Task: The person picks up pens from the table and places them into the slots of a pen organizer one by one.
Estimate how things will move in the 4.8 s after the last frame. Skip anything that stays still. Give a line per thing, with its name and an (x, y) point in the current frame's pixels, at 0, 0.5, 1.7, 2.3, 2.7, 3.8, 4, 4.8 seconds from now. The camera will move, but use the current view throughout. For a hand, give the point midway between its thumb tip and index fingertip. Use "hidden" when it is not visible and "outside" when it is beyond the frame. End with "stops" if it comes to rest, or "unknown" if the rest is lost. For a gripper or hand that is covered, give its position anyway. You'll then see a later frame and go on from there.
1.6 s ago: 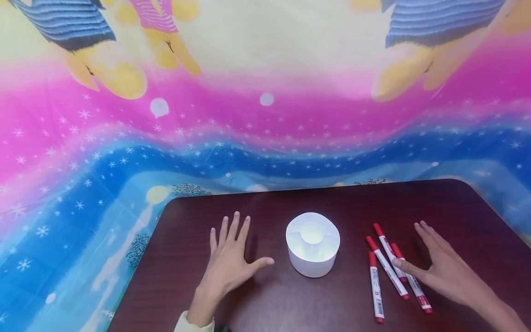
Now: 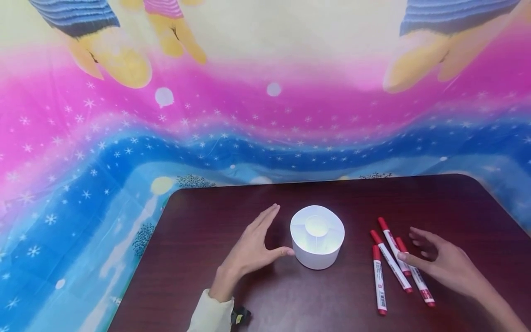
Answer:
white marker with red cap: (417, 273) (417, 273) (416, 272) (417, 268) (414, 260) (393, 231) (385, 226) (369, 217)
left hand: (289, 228) (293, 231) (301, 235) (304, 236) (299, 235) (305, 232) stops
right hand: (410, 242) (413, 249) (415, 265) (415, 260) (412, 251) (391, 225) (384, 218) (371, 209)

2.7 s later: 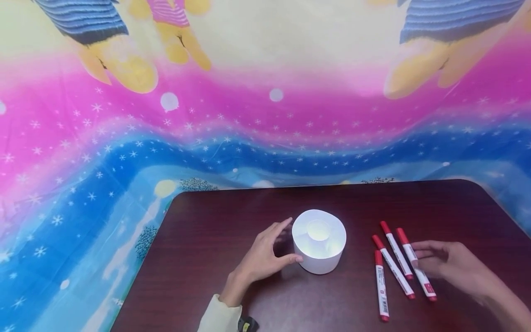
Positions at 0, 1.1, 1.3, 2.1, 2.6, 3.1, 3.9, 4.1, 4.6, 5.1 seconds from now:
white marker with red cap: (417, 265) (394, 235) (386, 230) (370, 221) (366, 218) (360, 214) (359, 209) (359, 209) (354, 211) (352, 211)
right hand: (415, 256) (393, 229) (386, 223) (372, 213) (369, 208) (364, 205) (364, 201) (364, 201) (360, 203) (358, 203)

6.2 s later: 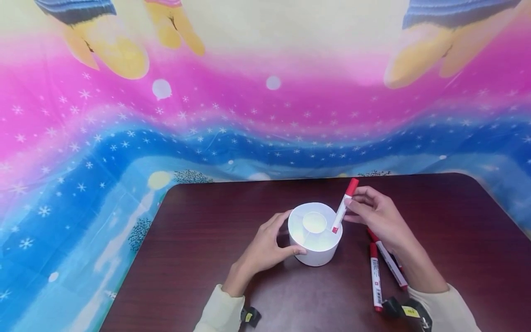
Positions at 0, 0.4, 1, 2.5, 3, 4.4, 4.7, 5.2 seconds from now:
white marker with red cap: (344, 207) (342, 208) (339, 210) (306, 205) (301, 206) stops
right hand: (349, 198) (348, 198) (345, 199) (374, 201) (383, 206) (392, 225) stops

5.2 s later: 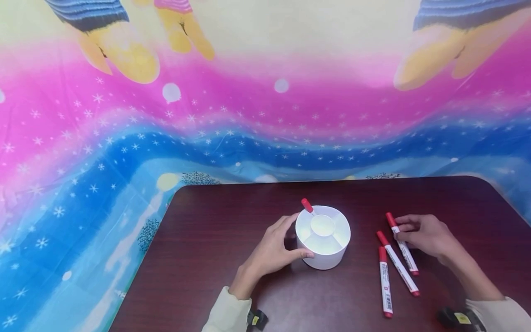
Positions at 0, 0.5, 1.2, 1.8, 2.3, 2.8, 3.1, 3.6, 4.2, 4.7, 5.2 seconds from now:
white marker with red cap: (402, 243) (398, 234) (388, 231) (379, 220) (371, 215) (363, 207) (363, 203) (360, 204) (355, 206) stops
right hand: (400, 230) (398, 222) (387, 216) (379, 203) (371, 199) (366, 193) (369, 190) (367, 191) (363, 194) (360, 194) (358, 195)

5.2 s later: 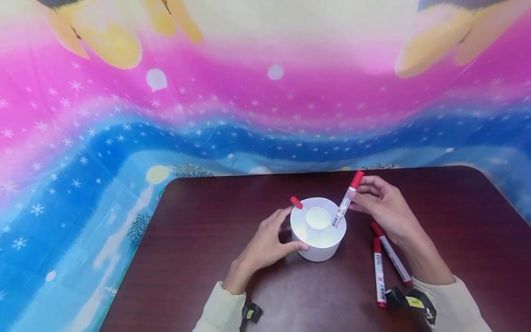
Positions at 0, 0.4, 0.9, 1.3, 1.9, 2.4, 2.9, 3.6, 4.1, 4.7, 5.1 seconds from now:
white marker with red cap: (298, 204) (298, 204) (298, 204) (298, 204) (298, 204) (294, 216) (300, 235) stops
white marker with red cap: (347, 201) (344, 203) (342, 204) (335, 208) (331, 208) (318, 201) (302, 204) stops
right hand: (354, 188) (351, 191) (347, 192) (344, 194) (349, 191) (371, 195) (383, 204) (393, 221) (394, 231) (393, 239) (389, 243)

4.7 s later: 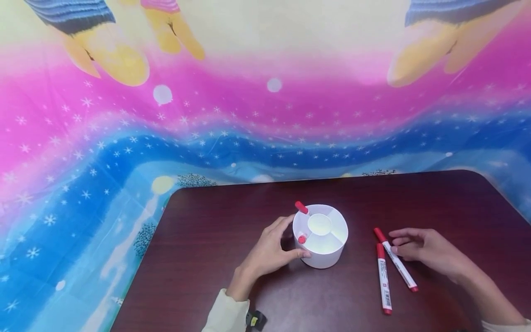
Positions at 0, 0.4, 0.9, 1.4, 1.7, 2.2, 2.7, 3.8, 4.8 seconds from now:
white marker with red cap: (396, 259) (396, 260) (397, 260) (395, 248) (390, 242) (381, 236) (365, 228) (355, 207) (353, 204)
right hand: (396, 244) (392, 248) (392, 248) (392, 238) (386, 233) (379, 223) (364, 216) (358, 195) (357, 193)

